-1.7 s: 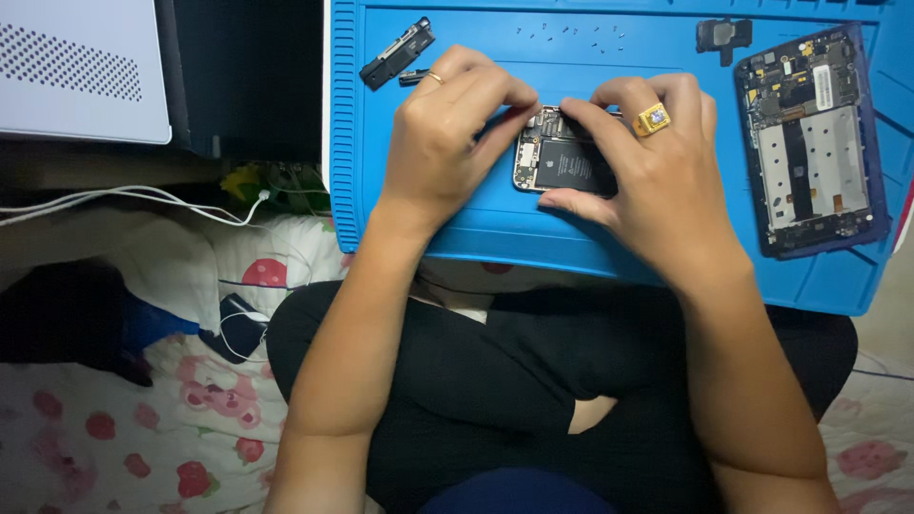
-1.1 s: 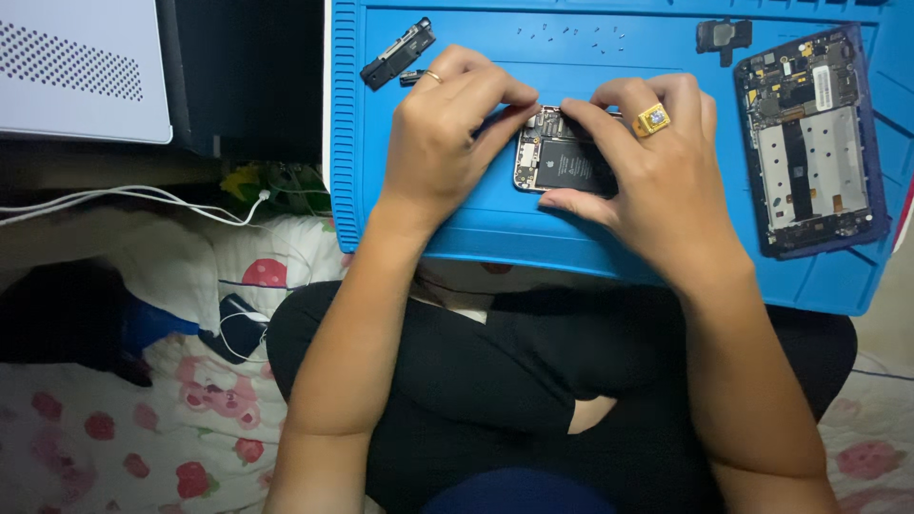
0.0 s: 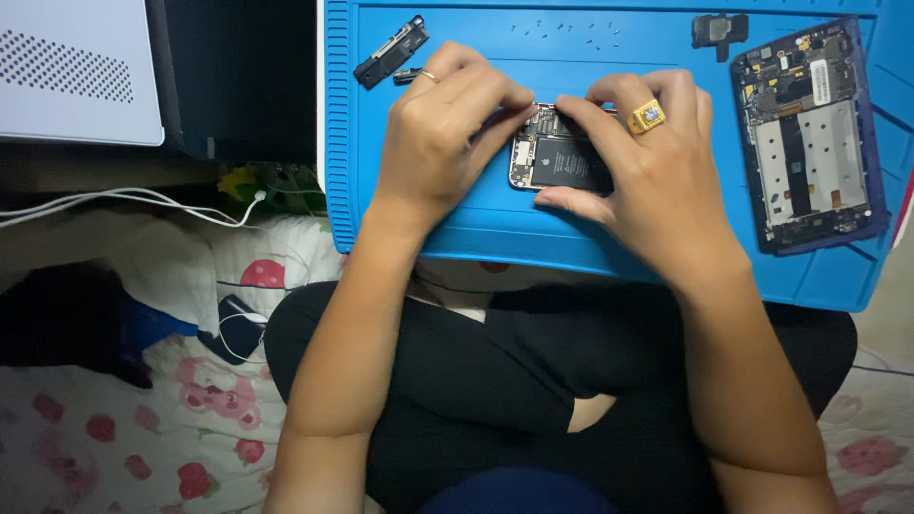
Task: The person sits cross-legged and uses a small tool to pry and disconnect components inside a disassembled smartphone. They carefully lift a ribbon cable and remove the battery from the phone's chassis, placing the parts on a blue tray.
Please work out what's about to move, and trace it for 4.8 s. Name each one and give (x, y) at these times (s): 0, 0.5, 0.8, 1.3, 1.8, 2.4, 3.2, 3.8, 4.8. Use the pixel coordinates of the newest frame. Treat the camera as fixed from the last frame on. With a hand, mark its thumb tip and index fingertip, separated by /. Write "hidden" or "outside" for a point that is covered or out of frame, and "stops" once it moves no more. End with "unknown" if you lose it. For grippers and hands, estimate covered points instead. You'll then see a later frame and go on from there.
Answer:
tiny metal screwdriver bit: hidden hidden hidden hidden hidden hidden hidden (501, 120) (551, 141)
left hand: (529, 105)/(515, 111) (527, 108)/(519, 107) (527, 102)/(513, 106) (518, 125)/(507, 125) (518, 131)/(509, 132) (508, 131)/(517, 134) (523, 128)/(512, 133) (498, 134)/(481, 124) (554, 153)/(544, 148)
right hand: (532, 208)/(565, 104) (532, 207)/(565, 106) (533, 206)/(566, 106) (535, 208)/(567, 106) (531, 208)/(566, 105) (532, 207)/(568, 105) (533, 207)/(569, 107) (534, 207)/(567, 104) (557, 144)/(565, 154)

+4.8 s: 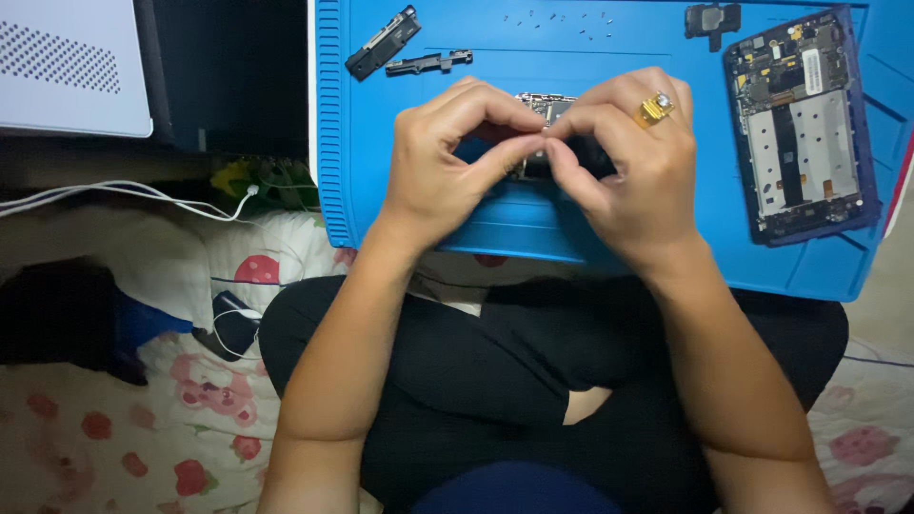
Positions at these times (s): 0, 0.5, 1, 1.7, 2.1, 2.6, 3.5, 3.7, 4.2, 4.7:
tiny metal screwdriver bit: (544, 131) (526, 95) (527, 94) (525, 94) (449, 76) hidden hidden hidden hidden hidden
left hand: (547, 143)/(537, 138) (521, 93)/(516, 96) (521, 98)/(516, 97) (518, 94)/(513, 100) (438, 64)/(438, 74) (405, 74)/(400, 85) (441, 91)/(440, 87) (445, 93)/(444, 89) (480, 118)/(479, 115) (508, 123)/(505, 122)
right hand: (551, 134)/(558, 145) (535, 140)/(553, 97) (528, 128)/(540, 109) (526, 109)/(538, 116) (513, 66)/(526, 64) (550, 49)/(555, 45) (536, 116)/(543, 101) (540, 110)/(547, 96) (539, 112)/(546, 100) (541, 126)/(545, 107)

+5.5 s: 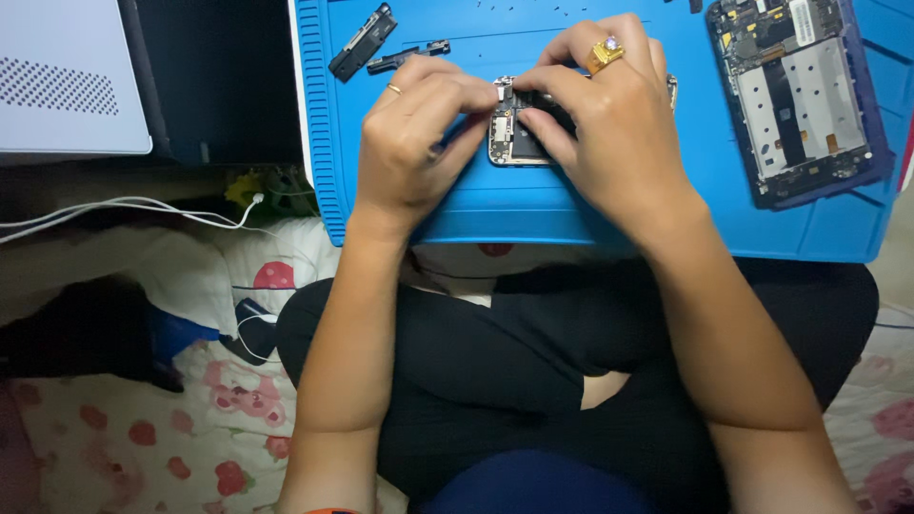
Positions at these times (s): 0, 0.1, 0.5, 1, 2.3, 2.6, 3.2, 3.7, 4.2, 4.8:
left hand: (494, 109)/(493, 105) (496, 106)/(487, 111) (498, 110)/(484, 116) (492, 110)/(481, 116) (494, 120)/(486, 122) (488, 115)/(485, 116) (494, 106)/(480, 113) (454, 89)/(438, 110) (425, 87)/(417, 108) (412, 88)/(401, 110)
right hand: (522, 112)/(521, 87) (522, 113)/(521, 89) (520, 114)/(521, 89) (520, 115)/(521, 88) (519, 115)/(520, 91) (518, 114)/(522, 89) (509, 109)/(518, 87) (506, 70)/(512, 92) (503, 69)/(515, 92) (517, 46)/(532, 36)

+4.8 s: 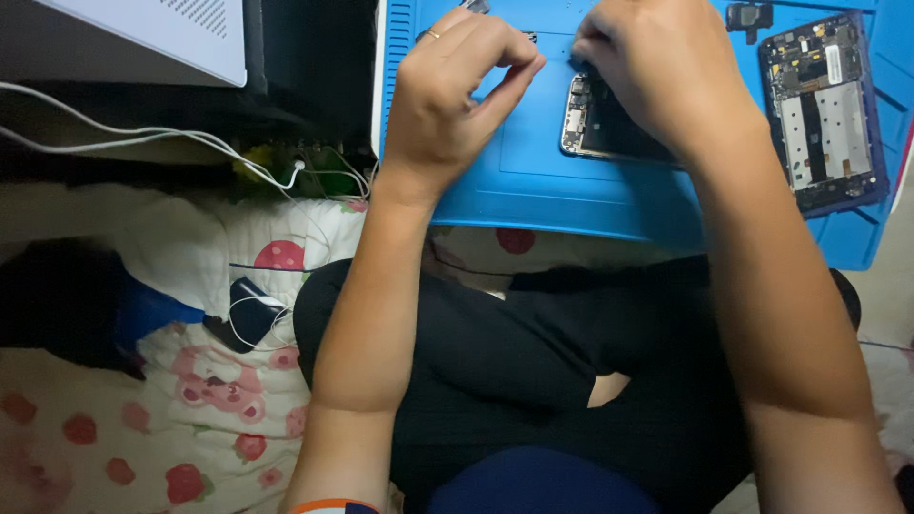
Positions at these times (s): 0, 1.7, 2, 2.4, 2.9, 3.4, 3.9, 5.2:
tiny metal screwdriver bit: hidden hidden hidden hidden (594, 70) (557, 38) outside hidden
left hand: (541, 58)/(525, 78) (503, 23)/(486, 29) (507, 26)/(488, 29) (569, 77)/(559, 76) (586, 76)/(578, 80) (580, 68)/(571, 73) (499, 0)/(494, 9) (573, 71)/(573, 69)

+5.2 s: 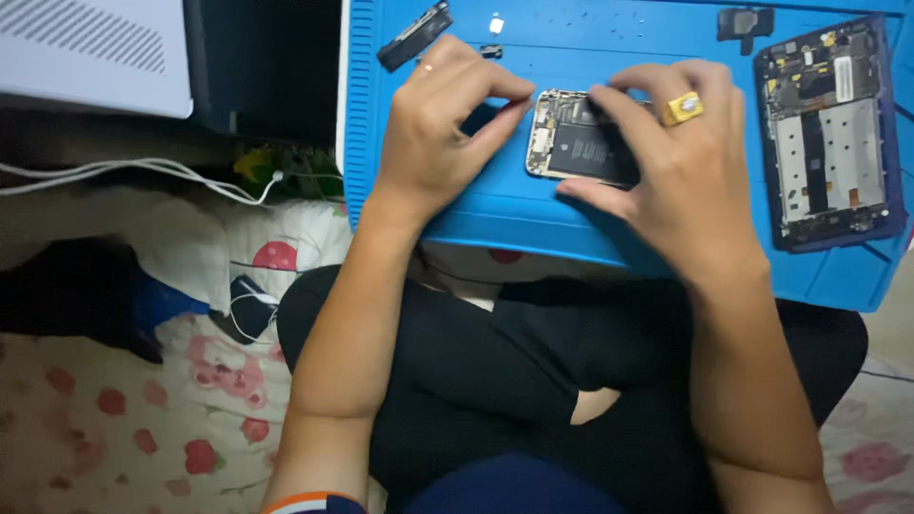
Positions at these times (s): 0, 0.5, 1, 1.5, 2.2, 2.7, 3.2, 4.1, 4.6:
left hand: (527, 99)/(524, 97) (545, 113)/(540, 112) (548, 145)/(537, 145) (543, 150)/(542, 153) (536, 154)/(540, 150) (551, 150)/(534, 152) stops

